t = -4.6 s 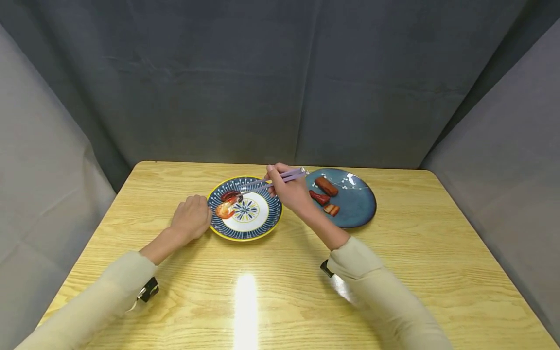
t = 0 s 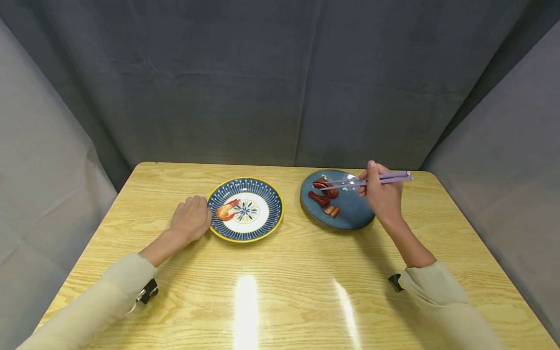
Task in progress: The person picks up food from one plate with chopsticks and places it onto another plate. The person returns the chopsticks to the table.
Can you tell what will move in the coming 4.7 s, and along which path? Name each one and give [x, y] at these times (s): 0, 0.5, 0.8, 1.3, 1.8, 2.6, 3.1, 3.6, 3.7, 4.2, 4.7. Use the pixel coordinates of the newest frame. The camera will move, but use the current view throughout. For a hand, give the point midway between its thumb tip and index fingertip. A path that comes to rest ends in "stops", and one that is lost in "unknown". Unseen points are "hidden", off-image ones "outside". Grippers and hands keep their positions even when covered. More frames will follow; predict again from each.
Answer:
pair of purple chopsticks: [365, 182] [383, 187] [386, 190] [385, 195] [383, 195] [383, 194] [380, 190] [360, 186] [356, 186] [328, 184] [300, 182]
dark red octopus tentacle: [321, 185] [339, 193] [343, 198] [345, 204] [345, 205] [345, 204] [345, 204] [345, 204] [345, 204] hidden hidden
right hand: [371, 170] [387, 175] [390, 179] [390, 183] [388, 183] [388, 183] [382, 178] [360, 176] [356, 176] [328, 176] [300, 176]

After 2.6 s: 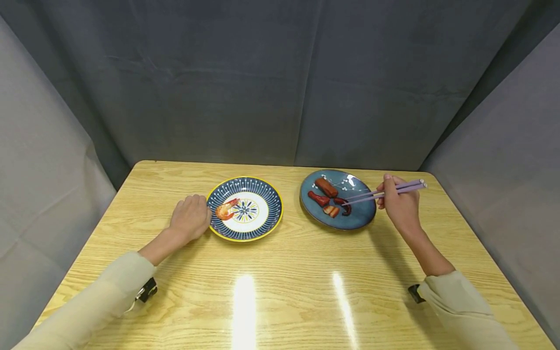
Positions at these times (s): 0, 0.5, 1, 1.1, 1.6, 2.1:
pair of purple chopsticks: [382, 194] [380, 190] [360, 186] [356, 186] [328, 184] [300, 182]
right hand: [387, 183] [382, 178] [360, 176] [356, 175] [328, 176] [300, 176]

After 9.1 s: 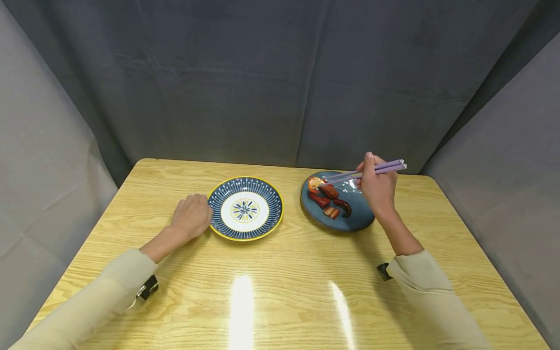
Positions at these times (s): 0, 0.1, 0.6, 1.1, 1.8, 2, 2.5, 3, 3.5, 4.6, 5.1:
pair of purple chopsticks: [365, 173] [368, 174] [376, 176] [385, 177] [386, 179] [385, 180] [384, 182] [384, 182] [383, 182] [396, 183] [415, 193]
orange shrimp: [318, 185] [323, 184] [330, 184] [341, 183] [346, 184] [346, 185] [347, 187] stops
right hand: [369, 163] [373, 163] [382, 165] [389, 165] [392, 168] [391, 169] [391, 171] [391, 172] [390, 173] [399, 174] [418, 183]

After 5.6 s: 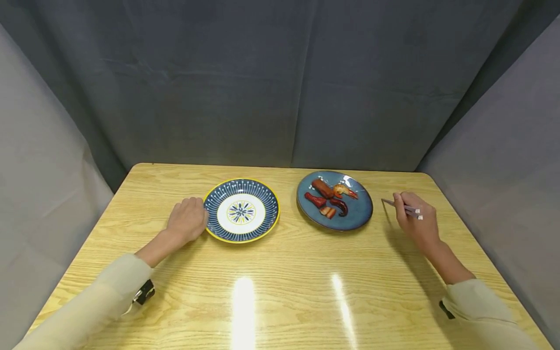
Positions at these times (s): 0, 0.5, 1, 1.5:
pair of purple chopsticks: [403, 208] [390, 228] stops
right hand: [403, 204] [388, 231] [392, 234] [398, 235]

